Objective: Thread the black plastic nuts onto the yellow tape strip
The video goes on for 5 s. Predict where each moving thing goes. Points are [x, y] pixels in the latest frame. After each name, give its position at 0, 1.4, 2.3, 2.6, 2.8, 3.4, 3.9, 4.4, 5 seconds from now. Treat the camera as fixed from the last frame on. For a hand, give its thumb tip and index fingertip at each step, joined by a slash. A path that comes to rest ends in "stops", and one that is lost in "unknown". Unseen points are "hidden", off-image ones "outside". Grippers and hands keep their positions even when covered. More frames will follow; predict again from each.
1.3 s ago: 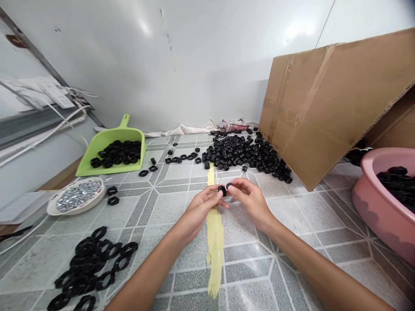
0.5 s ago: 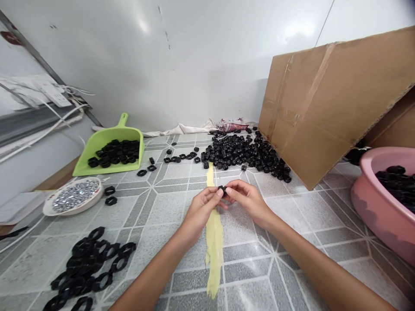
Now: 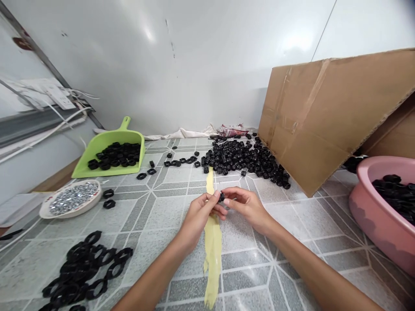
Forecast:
black plastic nut: [221, 198] [223, 198] [219, 195] [222, 197] [221, 196] [222, 198] [227, 202] [227, 203] [284, 191]
left hand: [219, 192]/[223, 202] [225, 195]/[228, 202] [218, 192]/[223, 200] [221, 194]/[225, 202] [221, 194]/[224, 200] [224, 196]/[226, 203] [229, 208]/[228, 206] [229, 210]/[230, 201] [231, 213]/[228, 200]
right hand: [225, 201]/[222, 193] [226, 193]/[229, 208] [224, 197]/[225, 192] [227, 192]/[227, 203] [223, 199]/[223, 193] [225, 196]/[226, 204] [229, 194]/[230, 213] [228, 193]/[228, 206] [284, 204]/[285, 192]

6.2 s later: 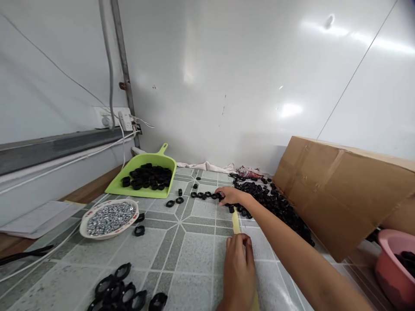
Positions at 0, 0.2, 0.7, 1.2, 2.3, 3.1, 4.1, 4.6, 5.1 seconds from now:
black plastic nut: hidden [220, 200] [232, 200] [252, 240] [266, 249] [269, 254] stops
left hand: [247, 241]/[252, 246] [248, 242]/[252, 248] [247, 242]/[250, 245] [253, 244]/[252, 230] [268, 257]/[264, 243] [272, 259]/[267, 251] [276, 264]/[269, 250] stops
right hand: [221, 207]/[214, 195] [221, 207]/[216, 199] [228, 206]/[228, 202] [256, 235]/[253, 241] [270, 256]/[267, 248] [273, 263]/[272, 256] [277, 254]/[280, 270] [278, 259]/[272, 256] [277, 255]/[273, 263]

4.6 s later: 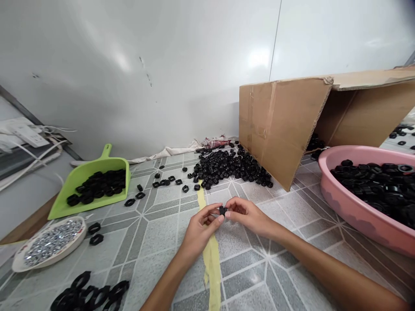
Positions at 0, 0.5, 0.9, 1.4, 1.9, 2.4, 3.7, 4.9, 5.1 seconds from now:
right hand: [225, 213]/[226, 212] [226, 210]/[228, 216] [229, 207]/[228, 217] [227, 212]/[225, 213] [227, 208]/[236, 222] [227, 208]/[232, 220] [226, 211]/[229, 217] [226, 211]/[228, 214] [227, 210]/[231, 220]

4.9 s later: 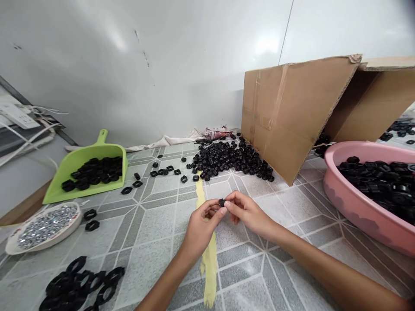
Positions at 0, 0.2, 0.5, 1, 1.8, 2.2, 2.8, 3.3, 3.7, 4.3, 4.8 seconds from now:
black plastic nut: [222, 203] [223, 205] [226, 206] [229, 212] [245, 204] hidden hidden hidden hidden hidden hidden
black plastic nut: hidden hidden hidden hidden hidden hidden [198, 181] [187, 183] [207, 197] [203, 200] [218, 205]
left hand: [225, 208]/[223, 203] [227, 210]/[224, 205] [228, 215]/[227, 205] [226, 220]/[230, 207] [224, 214]/[228, 209] [227, 218]/[229, 218] [210, 206]/[212, 203] [188, 202]/[184, 191] [210, 204]/[209, 192] [209, 204]/[206, 195] [220, 211]/[219, 205]
right hand: [225, 203]/[227, 206] [226, 202]/[230, 212] [226, 198]/[233, 215] [227, 200]/[237, 216] [237, 194]/[238, 195] [369, 186]/[357, 183] [209, 181]/[203, 181] [186, 186]/[185, 186] [203, 192]/[210, 198] [213, 177]/[211, 173] [222, 210]/[222, 200]

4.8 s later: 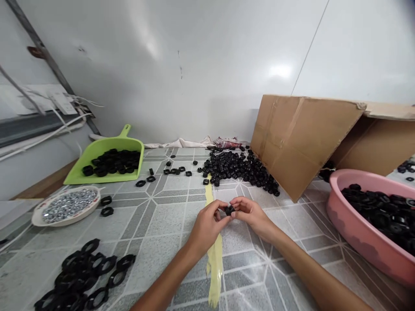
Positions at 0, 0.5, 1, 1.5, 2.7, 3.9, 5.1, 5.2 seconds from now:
left hand: [230, 216]/[228, 211] [232, 220]/[234, 209] [234, 221]/[236, 211] [236, 224]/[236, 213] [230, 218]/[230, 209] [232, 211]/[231, 205] [233, 211]/[233, 209] [235, 214]/[234, 210]
right hand: [232, 216]/[232, 206] [235, 216]/[236, 213] [236, 222]/[237, 214] [238, 206]/[241, 225] [237, 206]/[234, 211] [234, 209]/[230, 207] [234, 209]/[236, 219] [234, 208]/[239, 222]

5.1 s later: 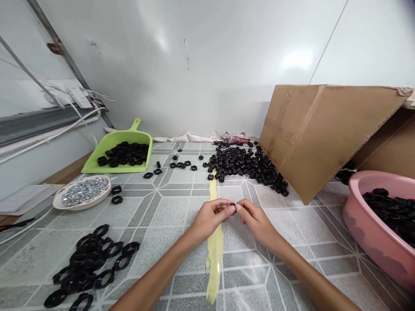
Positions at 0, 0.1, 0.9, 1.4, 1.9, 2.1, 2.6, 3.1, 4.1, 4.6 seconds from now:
black plastic nut: [233, 206] [234, 209] [234, 207] [240, 216] [242, 217] [241, 215] [293, 208] hidden hidden hidden
black plastic nut: hidden hidden hidden hidden hidden hidden hidden hidden [226, 180] [234, 198]
left hand: [236, 208]/[236, 206] [238, 212]/[237, 207] [239, 212]/[239, 209] [241, 223]/[242, 210] [241, 225]/[246, 212] [236, 221]/[244, 212] [237, 220]/[242, 211] [232, 213]/[235, 207] [215, 193]/[215, 197] [219, 195]/[221, 203]
right hand: [238, 206]/[239, 216] [238, 205]/[243, 219] [237, 205]/[243, 218] [239, 204]/[244, 222] [240, 206]/[250, 223] [240, 204]/[244, 220] [302, 212]/[300, 210] [306, 211]/[303, 203] [218, 180]/[224, 179] [234, 197]/[234, 195]

